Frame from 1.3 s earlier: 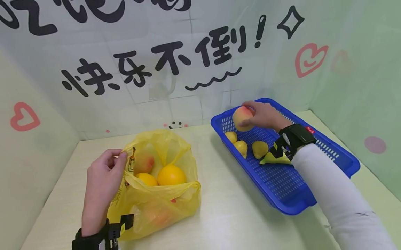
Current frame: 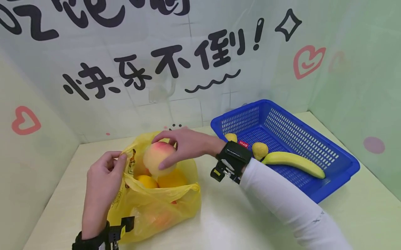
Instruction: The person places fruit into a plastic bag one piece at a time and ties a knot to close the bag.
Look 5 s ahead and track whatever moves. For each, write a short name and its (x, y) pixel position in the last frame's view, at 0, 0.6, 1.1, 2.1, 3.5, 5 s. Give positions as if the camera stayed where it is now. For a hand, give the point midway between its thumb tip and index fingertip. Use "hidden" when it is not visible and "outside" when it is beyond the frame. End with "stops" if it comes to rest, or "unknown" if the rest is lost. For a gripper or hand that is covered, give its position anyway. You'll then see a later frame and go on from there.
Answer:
pink and yellow peach: (159, 158) (152, 157) (152, 157) (152, 165) (156, 163) (157, 162)
left hand: (127, 153) (127, 153) (127, 153) (126, 153) (124, 152) (116, 153)
right hand: (156, 153) (148, 154) (148, 154) (153, 162) (159, 167) (249, 153)

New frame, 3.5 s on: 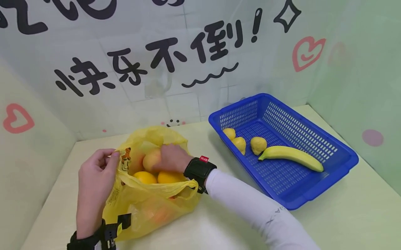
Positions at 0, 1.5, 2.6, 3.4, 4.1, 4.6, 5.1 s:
small yellow pear: (258, 145) (256, 146) (212, 128) (158, 155) (151, 165) stops
right hand: (157, 164) (247, 149) (205, 127) (154, 151) (146, 163) (147, 159) (156, 149)

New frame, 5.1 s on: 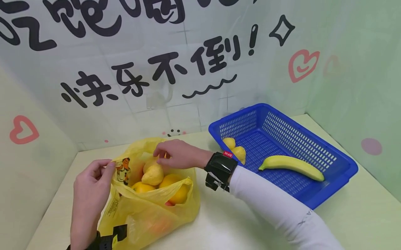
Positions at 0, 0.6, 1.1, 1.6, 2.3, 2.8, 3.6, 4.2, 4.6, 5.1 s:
small yellow pear: (229, 143) (229, 143) (229, 143) (229, 143) (229, 143) (232, 141) (216, 125) (174, 154) (158, 182) (151, 191)
right hand: (156, 158) (173, 137) (201, 126) (218, 133) (223, 146) (226, 143) (209, 126) (169, 157) (153, 185) (145, 188)

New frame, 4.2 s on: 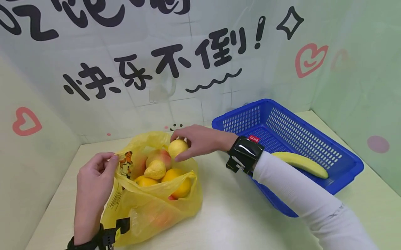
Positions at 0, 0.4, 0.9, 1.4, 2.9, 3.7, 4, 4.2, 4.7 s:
small yellow pear: (178, 149) (161, 177) (154, 186) (153, 185) (157, 182) stops
small yellow pear: (246, 153) (246, 153) (246, 153) (246, 153) (246, 153) (249, 156) (249, 156) (248, 156) (244, 140)
right hand: (172, 152) (156, 180) (148, 183) (149, 182) (220, 130) (240, 160) (240, 160) (240, 161) (236, 145)

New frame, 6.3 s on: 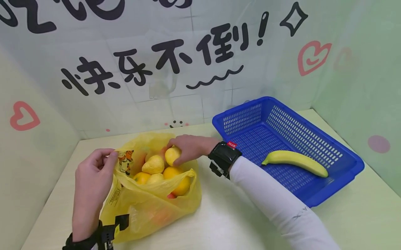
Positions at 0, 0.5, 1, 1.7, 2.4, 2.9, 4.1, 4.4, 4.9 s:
yellow banana: (297, 159) (297, 159) (297, 159) (297, 159) (297, 159) (297, 159) (280, 155) (280, 156) (285, 149)
right hand: (169, 156) (170, 156) (172, 157) (178, 162) (186, 144) (225, 131) (291, 163) (292, 163) (284, 154)

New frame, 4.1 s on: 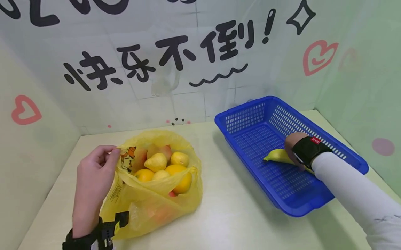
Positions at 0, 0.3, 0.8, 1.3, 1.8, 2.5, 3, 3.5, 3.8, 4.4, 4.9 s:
yellow banana: (284, 156) (284, 156) (289, 149) (267, 127) (227, 125) (180, 143) (166, 146) (157, 148) (152, 151) (143, 167) (145, 166)
right hand: (293, 164) (295, 164) (287, 154) (263, 134) (230, 131) (187, 146) (173, 149) (162, 150) (158, 153) (152, 162) (152, 161)

